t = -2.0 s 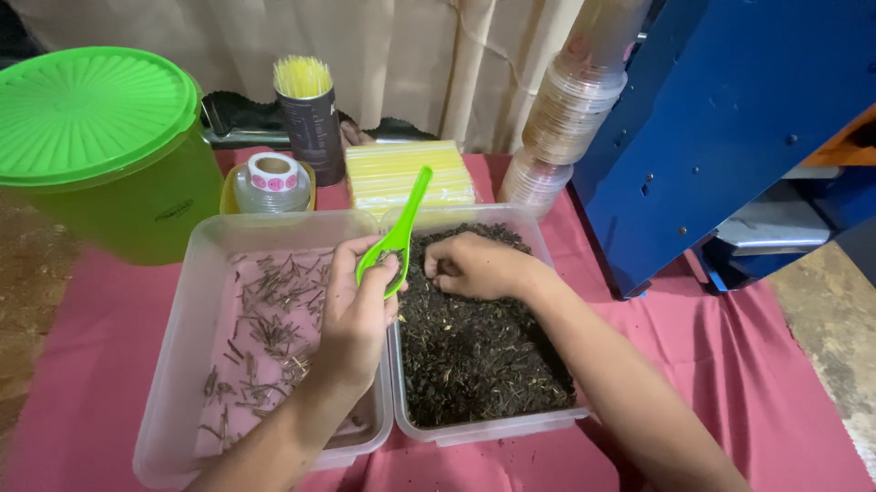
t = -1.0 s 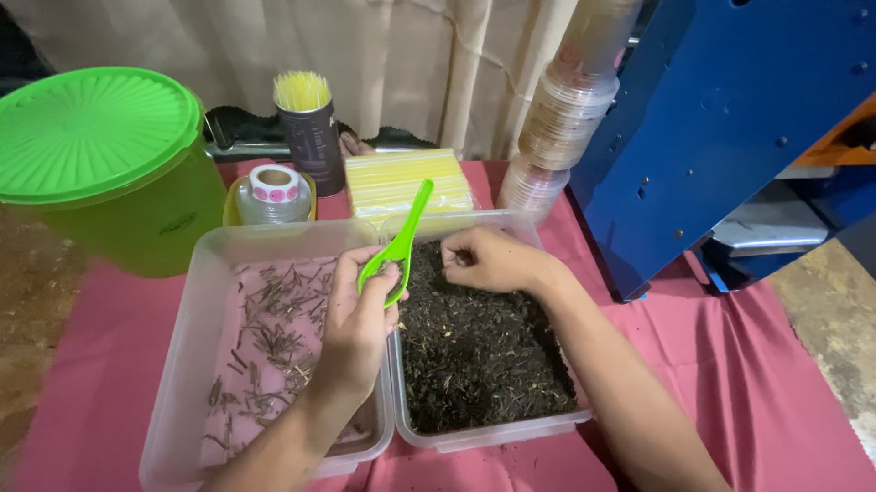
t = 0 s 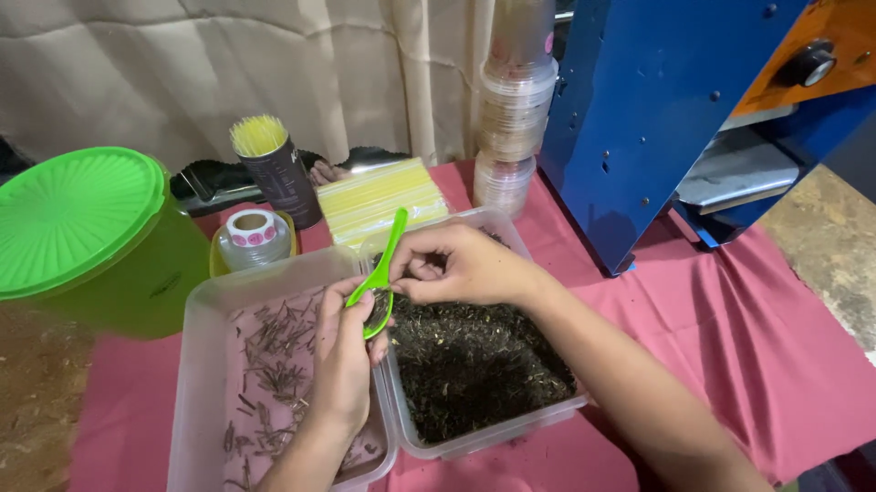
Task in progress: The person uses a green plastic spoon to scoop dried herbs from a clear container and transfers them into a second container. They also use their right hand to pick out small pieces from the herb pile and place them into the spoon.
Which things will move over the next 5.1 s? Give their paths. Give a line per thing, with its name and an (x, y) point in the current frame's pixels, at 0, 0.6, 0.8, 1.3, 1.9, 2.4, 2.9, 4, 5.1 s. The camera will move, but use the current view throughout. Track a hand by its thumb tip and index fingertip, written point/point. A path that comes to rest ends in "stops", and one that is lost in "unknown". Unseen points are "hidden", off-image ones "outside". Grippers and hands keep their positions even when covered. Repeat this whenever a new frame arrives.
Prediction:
green plastic spoon: (381, 276) (381, 277) (382, 275) (382, 276) (384, 275) (382, 277) (384, 277) (410, 325) (422, 298)
left hand: (367, 299)/(376, 288) (367, 302)/(375, 288) (368, 297)/(377, 287) (370, 300)/(379, 289) (370, 300)/(379, 289) (373, 300)/(377, 287) (380, 308)/(377, 289) (394, 304)/(409, 302) (415, 312)/(421, 314)
right hand: (396, 289)/(395, 285) (427, 292)/(422, 299) (448, 309)/(438, 315) (450, 314)/(441, 317) (447, 318)/(462, 314) (467, 277)/(482, 278) (487, 293)/(488, 293) (408, 315)/(425, 314) (500, 294)/(490, 284)

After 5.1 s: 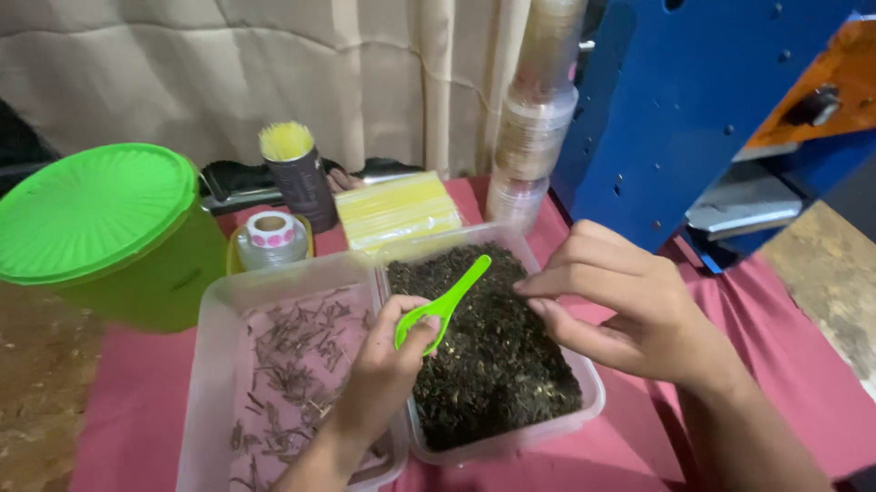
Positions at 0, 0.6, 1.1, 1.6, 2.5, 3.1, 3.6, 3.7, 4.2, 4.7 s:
green plastic spoon: (441, 306) (452, 314) (457, 320) (452, 316) (437, 303) (438, 305) (442, 307) stops
left hand: (435, 319)/(438, 322) (465, 355)/(442, 319) (465, 372)/(448, 323) (455, 346)/(444, 325) (438, 328)/(429, 312) (438, 329)/(427, 310) (439, 331)/(428, 311) (440, 337)/(429, 316) stops
right hand: (530, 302)/(520, 293) (544, 347)/(547, 350) (538, 331)/(543, 334) (546, 351)/(554, 357) (539, 377)/(576, 388) (541, 354)/(511, 364) (514, 331)/(493, 347) (507, 320)/(485, 336) (498, 352)/(496, 390) (549, 361)/(534, 383)

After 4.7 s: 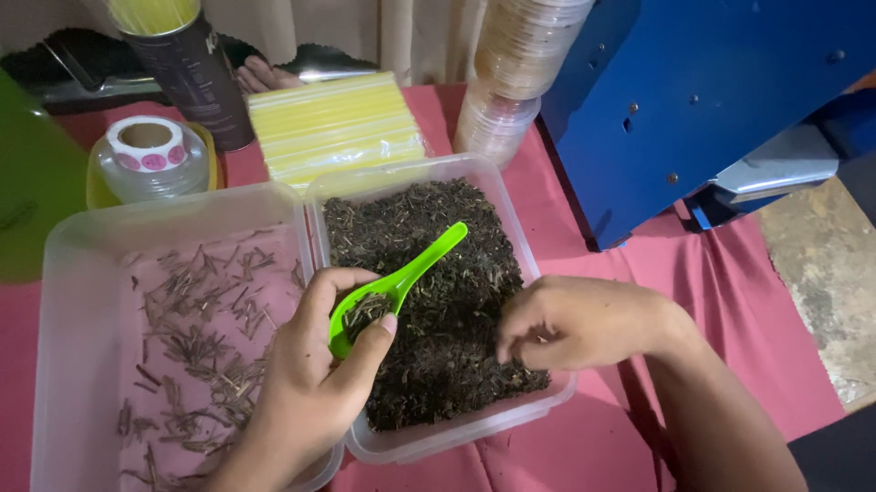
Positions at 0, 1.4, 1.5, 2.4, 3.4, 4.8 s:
green plastic spoon: (396, 286) (398, 286) (399, 287) (404, 290) (408, 296) (427, 314)
left hand: (388, 322)/(375, 291) (395, 319)/(378, 291) (391, 320)/(377, 290) (394, 320)/(386, 292) (387, 335)/(383, 300) (416, 340)/(413, 315)
right hand: (524, 348)/(503, 371) (533, 365)/(513, 364) (533, 372)/(515, 364) (508, 359)/(504, 351) (506, 331)/(502, 326) (492, 332)/(487, 336)

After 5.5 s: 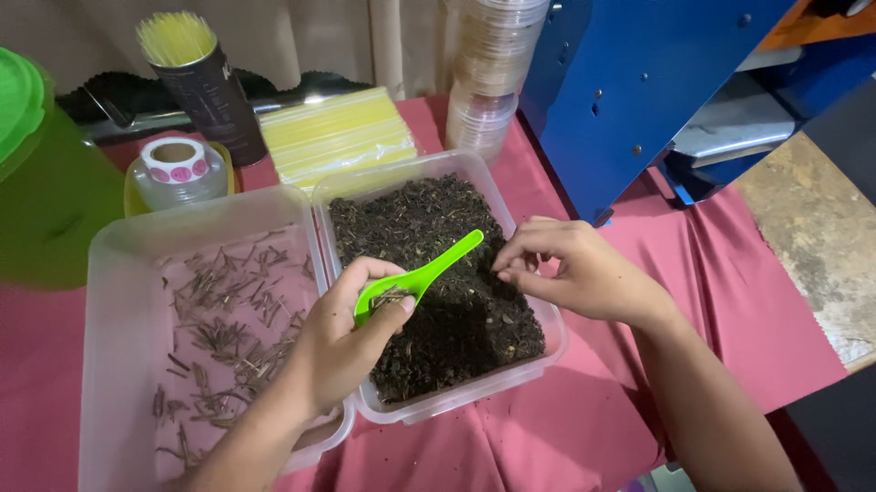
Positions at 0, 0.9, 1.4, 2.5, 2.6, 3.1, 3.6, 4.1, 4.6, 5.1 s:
right hand: (505, 278)/(494, 273) (507, 273)/(488, 273) (516, 250)/(509, 248) (512, 269)/(522, 273) (517, 272)/(532, 276) (508, 281)/(498, 271) (493, 270)/(491, 258) (481, 268)/(482, 260) stops

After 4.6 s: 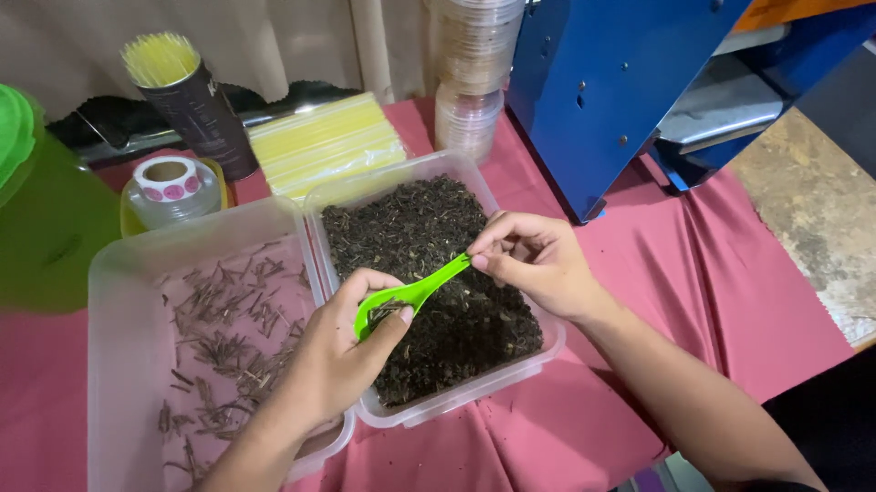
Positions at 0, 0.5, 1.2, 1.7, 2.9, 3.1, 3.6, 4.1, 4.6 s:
green plastic spoon: (416, 292) (419, 296) (387, 273) stops
left hand: (407, 310)/(400, 295) (407, 310)/(403, 298) (376, 285)/(375, 283) (375, 285)/(373, 282) (367, 275)/(378, 270) (366, 275)/(374, 270) (367, 275)/(378, 272) (366, 273)/(379, 274) (370, 281)/(383, 281)
right hand: (475, 261)/(473, 254) (478, 263)/(472, 256) (565, 166)/(555, 186) (535, 183)/(528, 202) (502, 214)/(498, 229) (483, 254)/(461, 248) (476, 258)/(461, 263) (446, 294)/(436, 310) (404, 238)/(401, 264)

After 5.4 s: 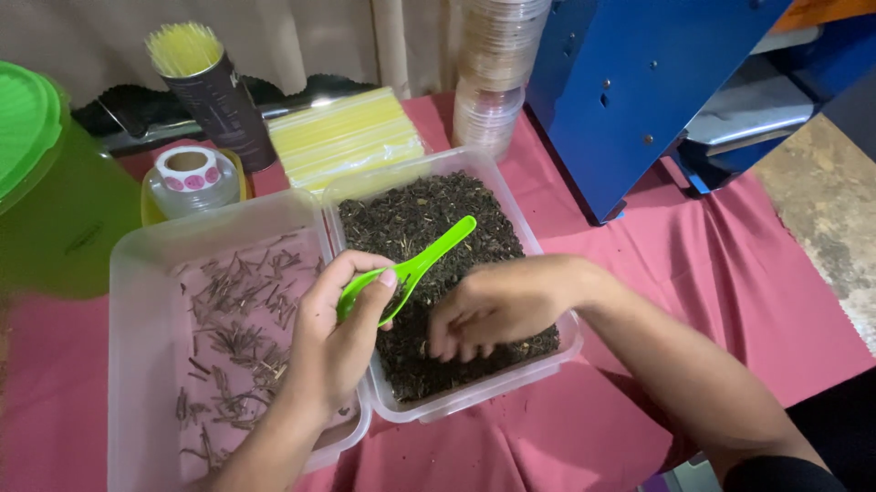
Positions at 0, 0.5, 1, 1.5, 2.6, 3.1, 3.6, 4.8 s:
right hand: (469, 337)/(437, 361) (440, 278)/(403, 275) (430, 329)/(395, 345) (407, 320)/(396, 330) (442, 335)/(423, 353) (469, 278)/(440, 296) (467, 318)/(445, 328) (501, 285)/(492, 299)

